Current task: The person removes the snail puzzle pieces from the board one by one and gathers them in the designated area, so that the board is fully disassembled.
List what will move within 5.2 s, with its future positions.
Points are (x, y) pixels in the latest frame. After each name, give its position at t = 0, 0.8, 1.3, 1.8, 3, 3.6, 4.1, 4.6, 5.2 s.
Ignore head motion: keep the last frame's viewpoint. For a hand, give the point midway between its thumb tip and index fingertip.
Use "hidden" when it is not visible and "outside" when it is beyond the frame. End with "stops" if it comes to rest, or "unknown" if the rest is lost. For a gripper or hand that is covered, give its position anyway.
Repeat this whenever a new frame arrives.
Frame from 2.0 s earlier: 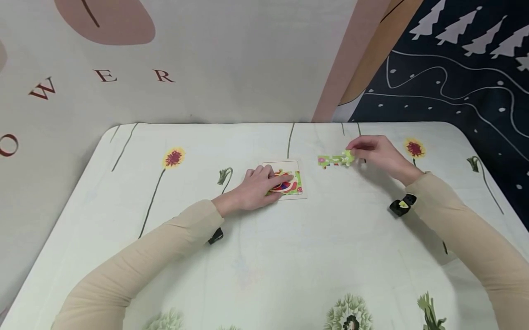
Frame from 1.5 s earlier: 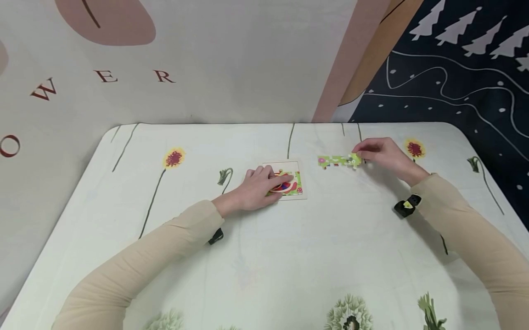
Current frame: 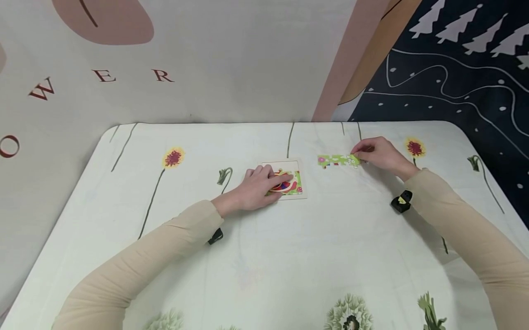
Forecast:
right hand: (347, 153) (348, 151) (343, 154) (329, 161) (296, 174) (293, 175) (293, 174) (293, 174) (303, 169)

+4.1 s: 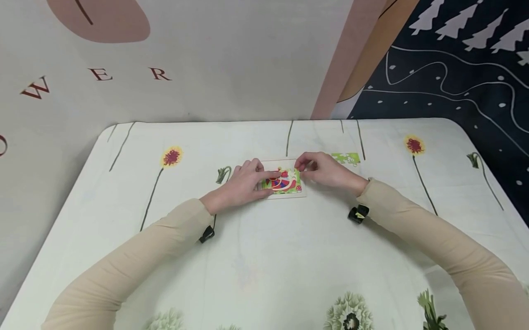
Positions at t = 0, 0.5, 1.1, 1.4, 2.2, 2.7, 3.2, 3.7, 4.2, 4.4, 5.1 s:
pale green edge puzzle piece with red spot: (294, 175) (295, 176) (301, 173) (308, 174) (323, 173) (334, 172) (344, 173) (354, 172) stops
right hand: (292, 172) (292, 173) (302, 167) (307, 168) (322, 167) (333, 167) (345, 168) (354, 167) (355, 165) (355, 164) (354, 169)

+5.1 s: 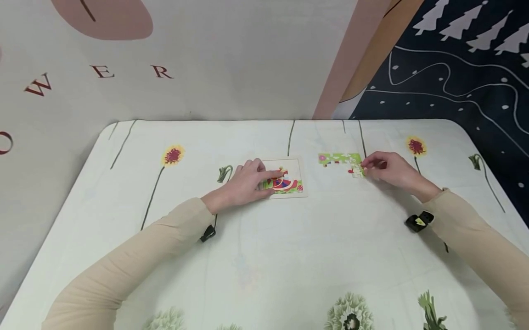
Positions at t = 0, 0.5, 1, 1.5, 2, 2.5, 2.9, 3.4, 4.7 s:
right hand: (356, 169) (356, 172) (356, 172) (357, 169) (343, 167) (323, 168) (304, 170) (290, 172) (281, 172)

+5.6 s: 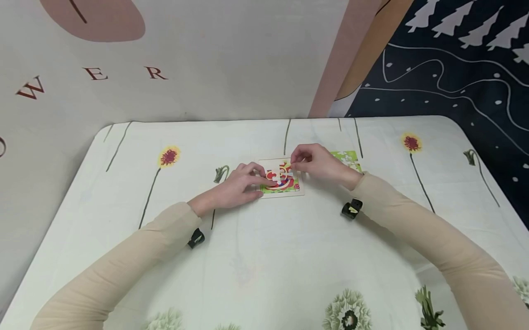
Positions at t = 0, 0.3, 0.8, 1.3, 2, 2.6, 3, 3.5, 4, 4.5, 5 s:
red and yellow snail center puzzle piece: (285, 171) (291, 170) (309, 169) (319, 166) (332, 166) (338, 167) stops
right hand: (285, 165) (291, 164) (307, 162) (318, 159) (329, 157) (335, 160) (337, 162) (336, 163) (336, 163) (336, 162) (329, 161)

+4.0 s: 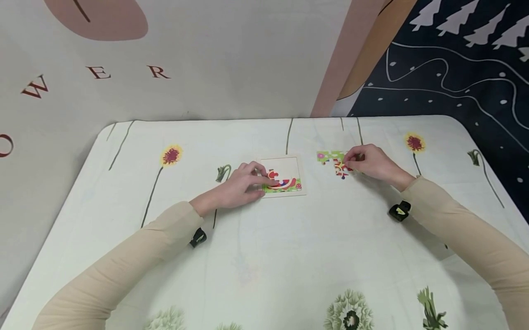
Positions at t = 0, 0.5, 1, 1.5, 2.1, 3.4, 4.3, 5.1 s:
right hand: (339, 163) (338, 162) (331, 161) (318, 161) (294, 164) (267, 172) stops

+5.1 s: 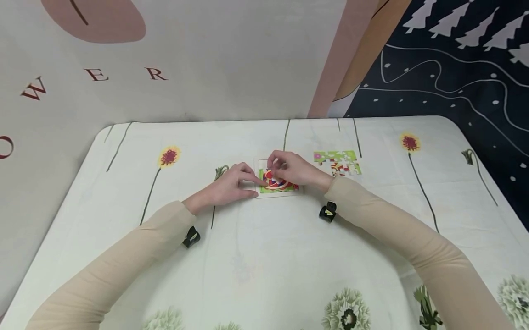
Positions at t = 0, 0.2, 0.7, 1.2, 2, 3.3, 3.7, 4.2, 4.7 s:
green edge puzzle piece with red snail shell: (266, 174) (267, 174) (271, 171) (279, 172) (297, 165) (323, 168) stops
right hand: (263, 170) (263, 170) (268, 168) (276, 168) (296, 160) (321, 163) stops

